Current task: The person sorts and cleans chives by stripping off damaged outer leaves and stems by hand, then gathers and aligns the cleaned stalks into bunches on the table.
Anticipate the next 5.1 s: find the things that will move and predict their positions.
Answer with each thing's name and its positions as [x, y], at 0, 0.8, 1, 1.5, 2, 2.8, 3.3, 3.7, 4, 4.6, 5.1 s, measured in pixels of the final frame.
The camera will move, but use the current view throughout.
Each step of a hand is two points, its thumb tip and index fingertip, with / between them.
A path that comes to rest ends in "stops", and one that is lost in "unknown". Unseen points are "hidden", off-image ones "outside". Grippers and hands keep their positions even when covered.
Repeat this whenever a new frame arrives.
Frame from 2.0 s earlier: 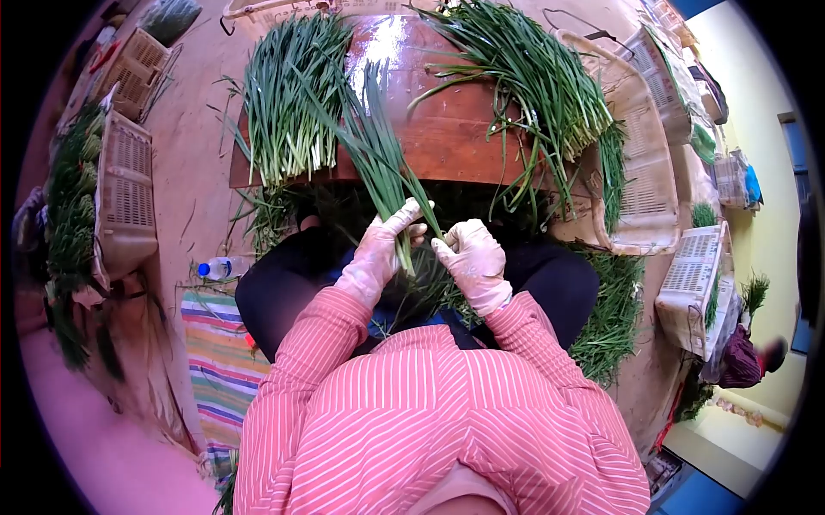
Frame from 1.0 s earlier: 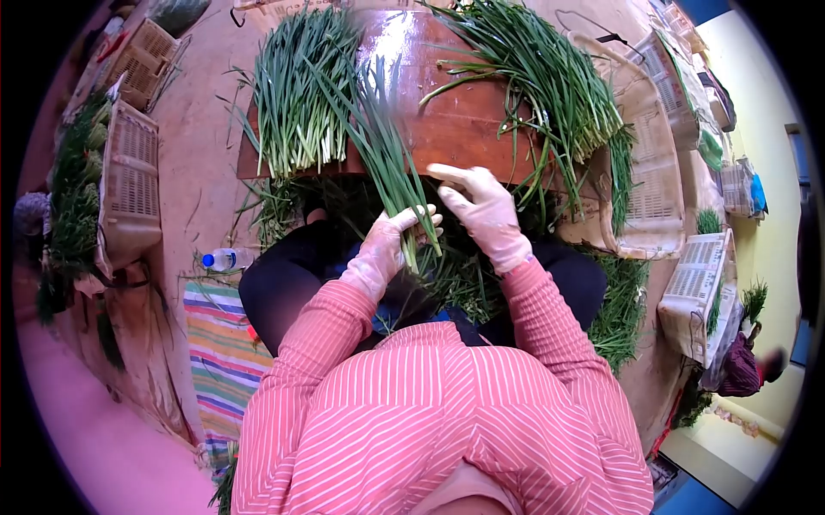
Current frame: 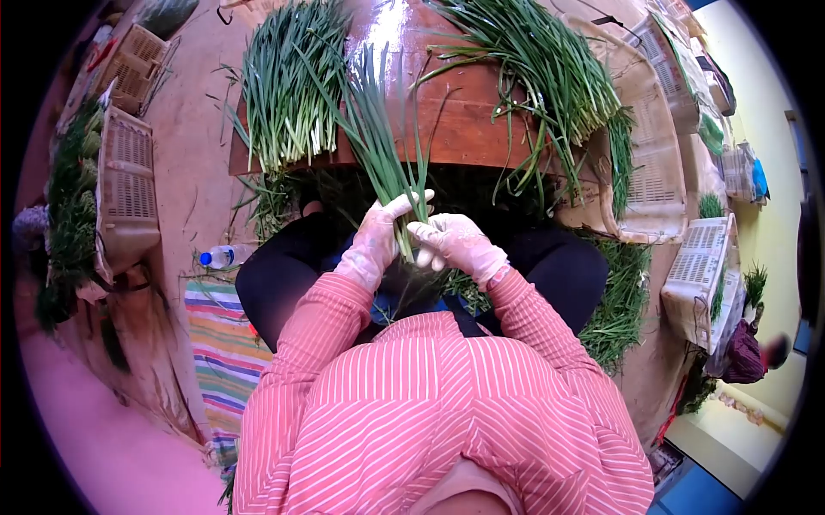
small bunch of chives: [383, 157] [390, 153] [385, 154] [379, 148] [380, 146] [389, 158] [383, 156] [382, 154] [383, 157] [383, 156] [413, 38]
left hand: [408, 195]/[417, 192] [415, 190]/[421, 191] [407, 187]/[414, 189] [386, 181]/[414, 185] [383, 177]/[405, 178] [414, 183]/[427, 183] [408, 186]/[421, 188] [406, 188]/[419, 189] [408, 191]/[419, 192] [411, 195]/[416, 194] [420, 154]/[414, 133]
right hand: [413, 229]/[417, 248] [454, 178]/[449, 188] [422, 230]/[435, 230] [432, 228]/[444, 178] [420, 218]/[421, 204] [432, 228]/[445, 227] [427, 214]/[439, 214] [451, 208]/[456, 198] [424, 239]/[429, 227] [441, 185]/[456, 185] [369, 75]/[363, 41]

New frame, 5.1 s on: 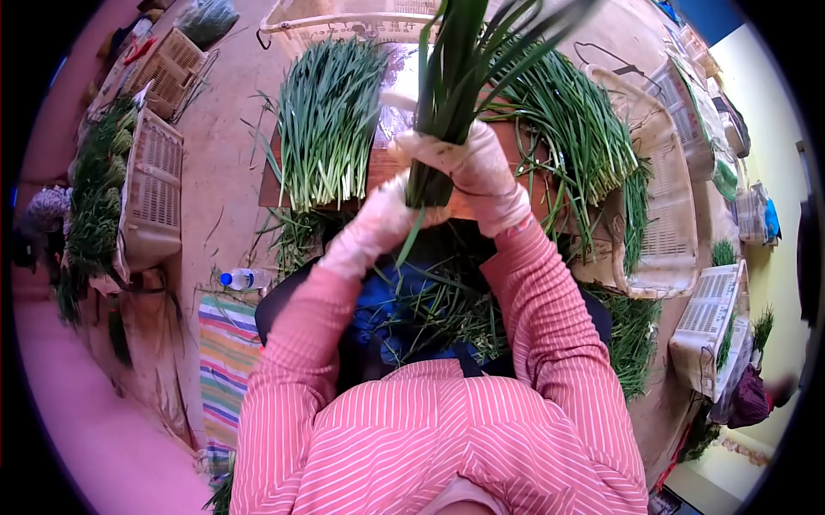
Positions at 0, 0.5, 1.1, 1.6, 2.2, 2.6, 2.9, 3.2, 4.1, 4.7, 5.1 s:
small bunch of chives: [446, 103] [436, 129] [432, 189] [424, 203] [441, 200] [420, 150] [385, 111] [334, 120] hidden hidden hidden
left hand: [444, 213]/[440, 192] [461, 173]/[464, 170] [472, 233]/[465, 244] [434, 242]/[459, 240] [422, 271]/[435, 282] [320, 147]/[270, 129] [325, 153]/[273, 127] [306, 149]/[276, 118] [294, 130]/[268, 118] [324, 150]/[290, 114] [323, 153]/[291, 116]
right hand: [405, 144]/[400, 106] [452, 131]/[447, 109] [442, 259]/[440, 275] [488, 270]/[484, 283] [427, 191]/[409, 175] [403, 131]/[399, 139] [367, 95]/[367, 105] [316, 107]/[315, 114] [384, 120]/[396, 90] [314, 204]/[324, 173] [318, 205]/[326, 181]

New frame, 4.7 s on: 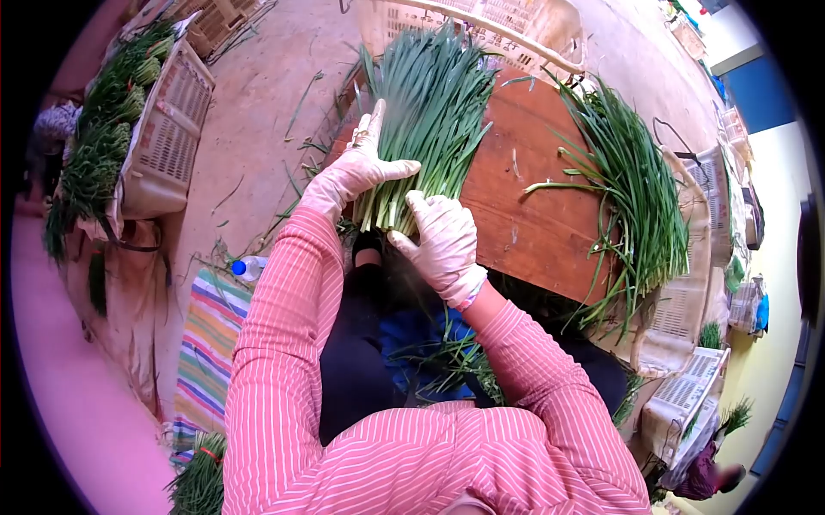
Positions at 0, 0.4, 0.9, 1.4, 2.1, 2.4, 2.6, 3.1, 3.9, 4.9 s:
thin bunch of chives: hidden hidden hidden hidden hidden hidden [623, 287] [564, 246] [577, 293] [527, 192]
left hand: [416, 168]/[377, 105] [411, 169]/[377, 107] [418, 171]/[365, 103] [435, 170]/[394, 102] [541, 200]/[535, 188] [586, 283]/[581, 290] [593, 287]/[587, 293] [569, 276]/[569, 284] [572, 324]/[566, 323] [546, 208]/[563, 206]
right hand: [394, 233]/[416, 201] [394, 233]/[411, 208] [405, 302]/[412, 297] [459, 221]/[473, 187] [626, 296]/[630, 302] [624, 293]/[627, 296] [609, 325]/[608, 322] [525, 353]/[526, 358] [539, 338]/[528, 337] [502, 375]/[502, 370]

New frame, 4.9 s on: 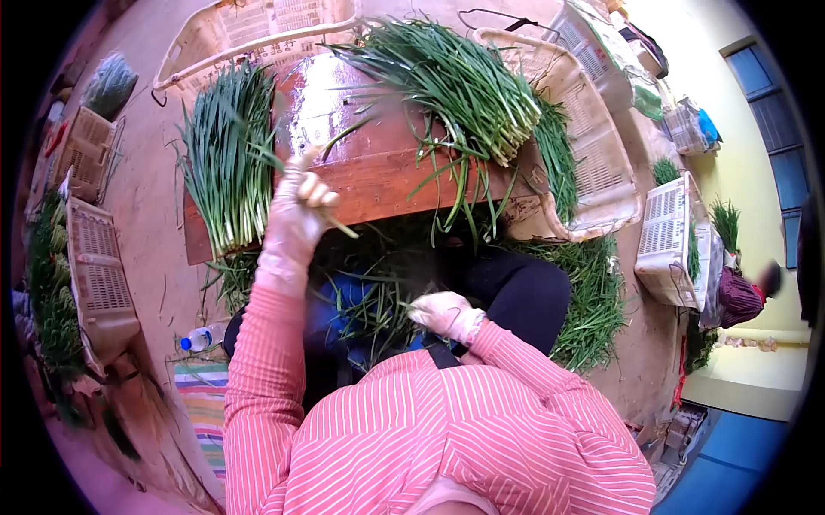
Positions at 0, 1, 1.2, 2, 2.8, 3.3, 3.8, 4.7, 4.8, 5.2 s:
thin bunch of chives: [273, 160] [368, 184] [338, 176] [348, 191] [293, 172] [308, 166] [312, 166] [389, 221] [386, 218] [287, 176]
left hand: [294, 159]/[320, 146] [382, 204]/[399, 214] [358, 193]/[378, 197] [377, 204]/[387, 209] [327, 179]/[339, 174] [347, 186]/[367, 181] [347, 186]/[366, 184] [404, 256]/[408, 275] [401, 254]/[405, 273] [317, 198]/[329, 221]
right hand: [409, 316]/[412, 311] [410, 239]/[407, 251] [427, 266]/[435, 272] [405, 248]/[393, 261] [470, 183]/[474, 189] [451, 195]/[459, 203] [493, 167]/[502, 172] [384, 334]/[396, 339] [384, 314]/[389, 319] [413, 318]/[417, 328]

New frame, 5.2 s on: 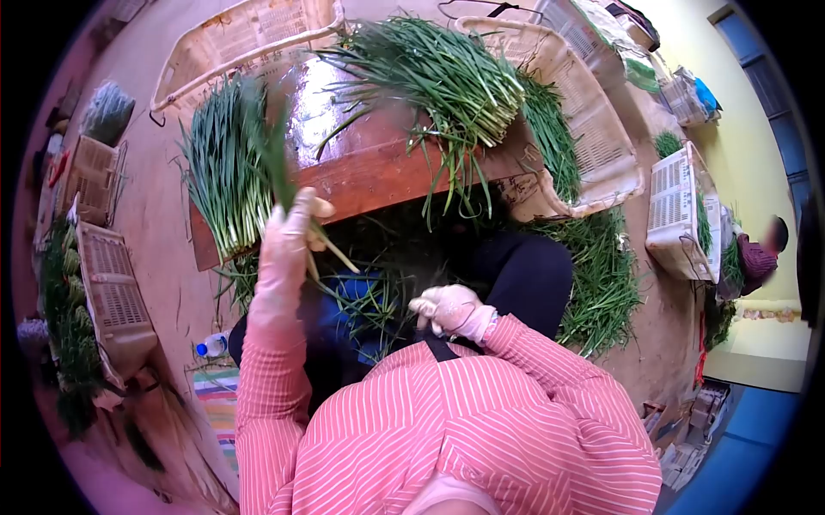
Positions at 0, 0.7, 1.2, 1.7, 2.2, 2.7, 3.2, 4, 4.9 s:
thin bunch of chives: [277, 174] [312, 167] [302, 179] [307, 175] [306, 175] [368, 129] [301, 122] [247, 174] hidden
left hand: [306, 191]/[321, 213] [343, 181]/[367, 178] [331, 184]/[350, 187] [343, 189]/[355, 193] [344, 181]/[355, 184] [374, 231]/[367, 232] [241, 184]/[186, 173] [245, 189]/[193, 187] [230, 173]/[180, 158]
right hand: [414, 303]/[420, 314] [456, 141]/[468, 148] [423, 276]/[433, 274] [382, 222]/[385, 236] [390, 214]/[397, 218] [333, 184]/[329, 186] [286, 111]/[291, 123] [215, 167]/[222, 167] [482, 66]/[526, 42]

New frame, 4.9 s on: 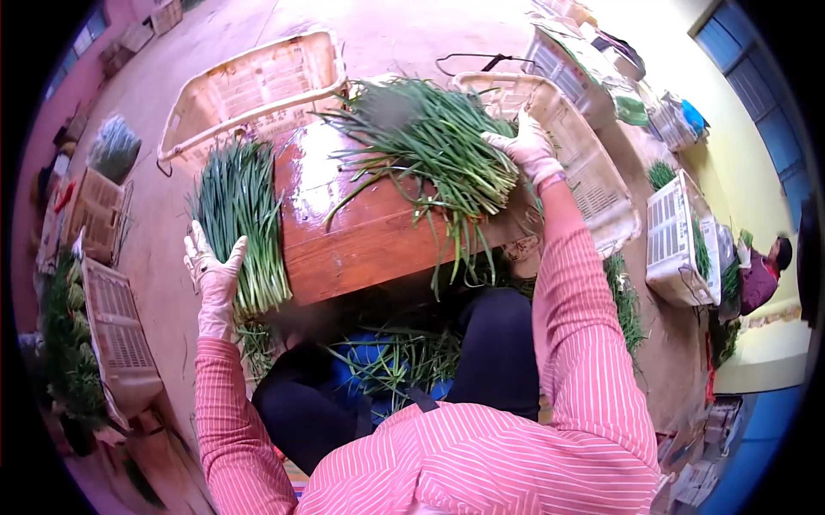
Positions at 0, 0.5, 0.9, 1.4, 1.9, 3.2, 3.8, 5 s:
large pile of untrimmed chives: [433, 139] [432, 142] [417, 160] [419, 162] [429, 139] [437, 162] stops
handful of untrimmed chives: hidden hidden hidden [381, 188] [370, 228] [395, 287] stops
few chive stalks: hidden hidden hidden hidden hidden [377, 272] [375, 257] [291, 314]
left hand: [242, 241]/[192, 222] [429, 185]/[411, 192] [418, 180]/[429, 190] [376, 233]/[380, 234] [373, 261]/[385, 254] [378, 300]/[382, 321] [379, 280]/[390, 288] [306, 352]/[325, 347]
right hand: [484, 135]/[524, 105] [474, 162]/[497, 136] [454, 192]/[451, 172] [453, 185]/[500, 129] [436, 205]/[441, 141] [413, 338]/[429, 337] [444, 386]/[456, 371] [413, 301]/[414, 320]

